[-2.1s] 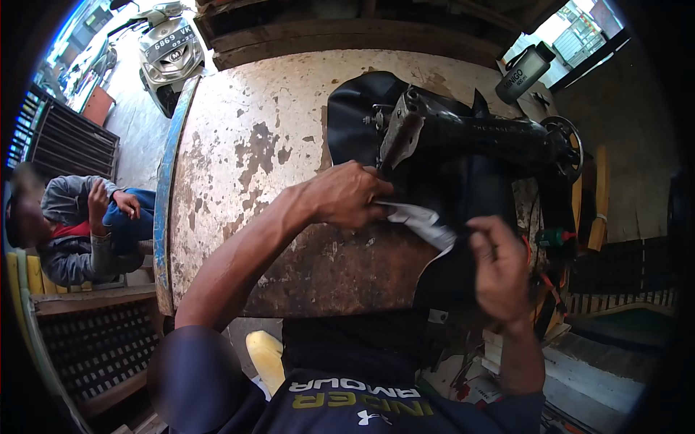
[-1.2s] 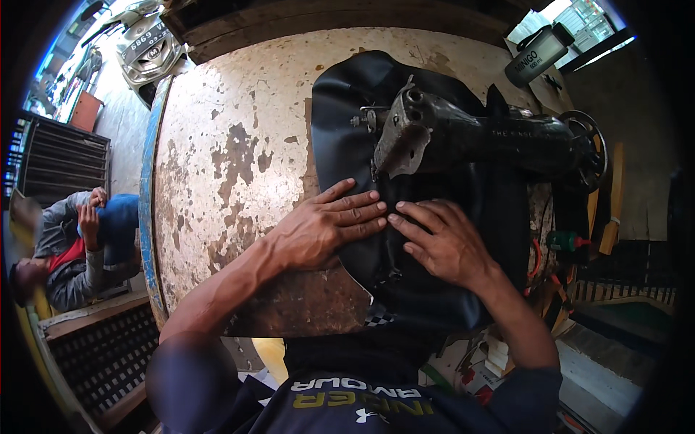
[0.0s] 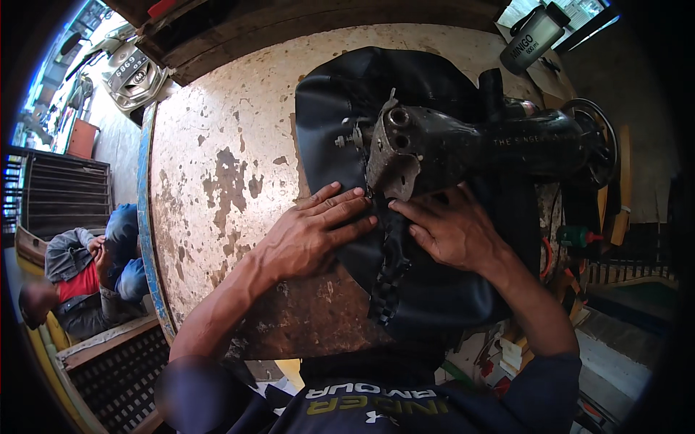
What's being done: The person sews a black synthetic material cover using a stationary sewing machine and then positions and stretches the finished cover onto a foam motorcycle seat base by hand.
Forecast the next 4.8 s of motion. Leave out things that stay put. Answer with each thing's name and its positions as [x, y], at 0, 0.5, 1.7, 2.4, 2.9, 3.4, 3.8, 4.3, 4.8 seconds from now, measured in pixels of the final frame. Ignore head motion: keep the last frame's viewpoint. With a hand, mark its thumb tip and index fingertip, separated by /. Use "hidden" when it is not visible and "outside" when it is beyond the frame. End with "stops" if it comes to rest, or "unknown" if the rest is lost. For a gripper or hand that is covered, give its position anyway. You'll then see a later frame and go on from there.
black synthetic leather seat cover: [415, 195] [413, 196] [414, 198] [412, 193] [425, 197] [430, 187] [437, 182] [436, 182] [440, 178]
left hand: [331, 253]/[374, 220] [319, 239]/[371, 208] [342, 247]/[371, 219] [342, 226]/[368, 194] [360, 243]/[379, 220] [364, 219]/[369, 203] [379, 210]/[378, 195] [370, 203]/[376, 190] [367, 194]/[372, 184]
right hand: [414, 230]/[396, 202] [415, 218]/[394, 189] [407, 247]/[396, 230] [411, 216]/[398, 201] [386, 322]/[381, 273] [476, 224]/[466, 197] [474, 199]/[464, 186] [472, 213]/[473, 211] [459, 174]/[467, 188]

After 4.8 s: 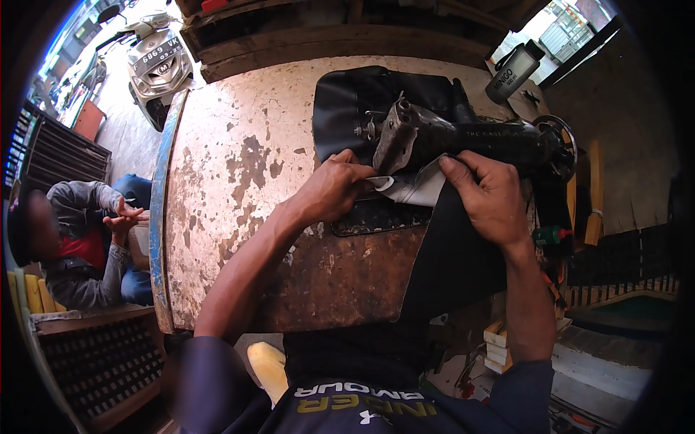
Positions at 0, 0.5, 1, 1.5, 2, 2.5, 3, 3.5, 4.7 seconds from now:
black synthetic leather seat cover: [429, 171] [429, 171] [428, 177] [418, 169] [420, 166] [425, 181] [418, 182] [409, 187] [413, 182]
left hand: [368, 187]/[373, 181] [372, 194]/[366, 169] [365, 196]/[375, 183] [372, 198]/[365, 184] [365, 186]/[371, 177] [348, 209]/[361, 202] [343, 232]/[353, 216] [342, 238]/[372, 208] [352, 230]/[372, 196]
right hand: [443, 158]/[450, 176] [428, 187]/[439, 199] [383, 229]/[394, 194] [444, 171]/[435, 164] [446, 177]/[434, 169] [390, 248]/[382, 234] [403, 221]/[383, 201] [402, 229]/[381, 205] [407, 202]/[389, 188]

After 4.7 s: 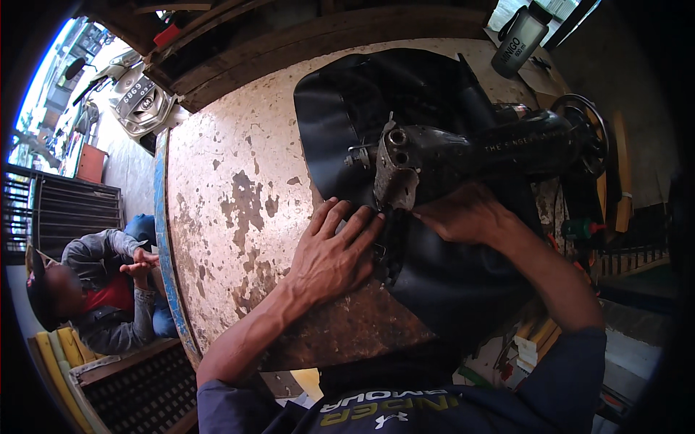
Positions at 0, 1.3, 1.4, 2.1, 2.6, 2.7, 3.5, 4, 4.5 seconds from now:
black synthetic leather seat cover: [426, 193] [432, 196] [433, 194] [427, 190] [426, 187] [427, 190] [433, 191] [409, 102] [412, 104]
left hand: [365, 256]/[382, 217] [371, 241]/[385, 224] [372, 244]/[387, 225] [360, 264]/[385, 232] [365, 261]/[384, 219] [368, 259]/[386, 216] [378, 215]/[380, 204] [386, 213]/[382, 199] [374, 247]/[385, 223]
right hand: [422, 216]/[400, 204] [407, 255]/[408, 239] [399, 249]/[397, 228] [407, 246]/[399, 221] [411, 222]/[403, 200] [412, 217]/[409, 199] [400, 249]/[407, 215] [409, 207]/[409, 193] [409, 258]/[397, 235]

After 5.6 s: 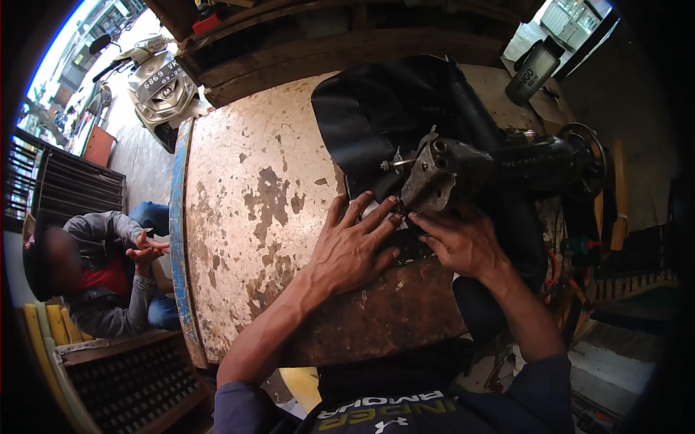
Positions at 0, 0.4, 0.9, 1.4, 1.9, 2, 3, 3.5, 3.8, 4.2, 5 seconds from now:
black synthetic leather seat cover: [426, 122] [418, 126] [416, 127] [406, 132] [384, 123] [326, 147] [293, 192] [231, 208] [234, 210] [230, 212] [238, 249]
orange-handled scissors: hidden hidden hidden hidden hidden hidden [516, 224] [444, 323] [366, 282] [338, 268] [529, 255]
left hand: [392, 249]/[394, 217] [348, 174]/[362, 141] [311, 138]/[325, 119] [273, 185]/[282, 164] [318, 135]/[303, 112] [267, 174]/[243, 154] [386, 251]/[380, 220] [278, 247]/[271, 224] [275, 245]/[269, 232] [289, 256]/[281, 244] [158, 228]/[159, 220]
right hand: [424, 237]/[414, 215] [430, 236]/[416, 215] [433, 233]/[419, 211] [444, 190]/[434, 173] [445, 170]/[424, 164] [429, 213]/[428, 194] [528, 267]/[541, 252] [443, 328]/[431, 297] [386, 273]/[352, 288] [329, 283]/[331, 274] [445, 265]/[448, 229]

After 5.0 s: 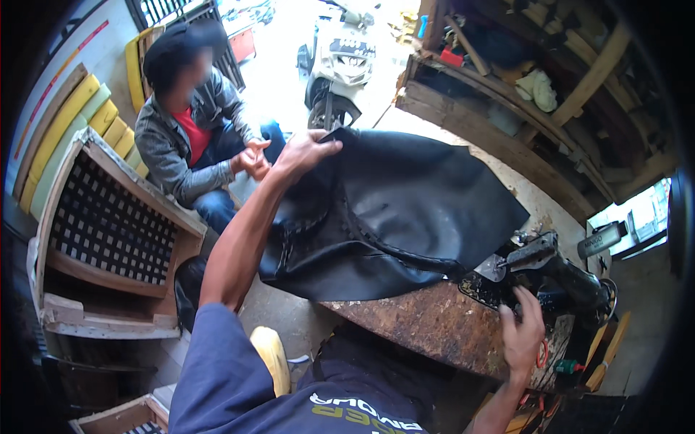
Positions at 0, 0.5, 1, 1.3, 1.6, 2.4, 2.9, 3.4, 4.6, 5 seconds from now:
black synthetic leather seat cover: [380, 215] [299, 398] [421, 354] [442, 343] [462, 340] [462, 339] [462, 338] [467, 337] [480, 336] [474, 341]
right hand: [508, 313]/[521, 293] outside [466, 365]/[473, 341] [503, 313]/[511, 314] [499, 299]/[511, 289] [513, 260]/[516, 249] [498, 279]/[503, 269] [488, 296]/[498, 279] [482, 317]/[489, 316] [485, 313]/[486, 302]

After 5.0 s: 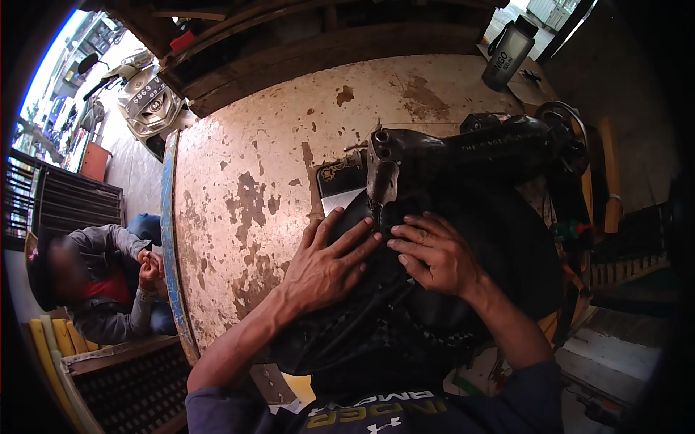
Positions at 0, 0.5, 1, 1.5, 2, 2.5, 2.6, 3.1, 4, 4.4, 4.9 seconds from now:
black synthetic leather seat cover: [413, 295] [425, 285] [431, 273] [428, 272] [422, 275] [430, 266] [427, 265] [430, 256] [426, 244] [424, 245] [429, 236]
left hand: [358, 267]/[378, 237] [372, 256]/[383, 220] [370, 269]/[379, 231] [370, 267]/[379, 229] unknown
right hand: [402, 257]/[394, 244] [408, 231]/[400, 223] [393, 304]/[384, 270] [413, 280]/[395, 271] [422, 263]/[404, 257] [426, 251]/[407, 247] [426, 249]/[406, 245] [432, 238]/[409, 233] [435, 225]/[406, 219] [427, 253]/[397, 239] [427, 295]/[399, 277]

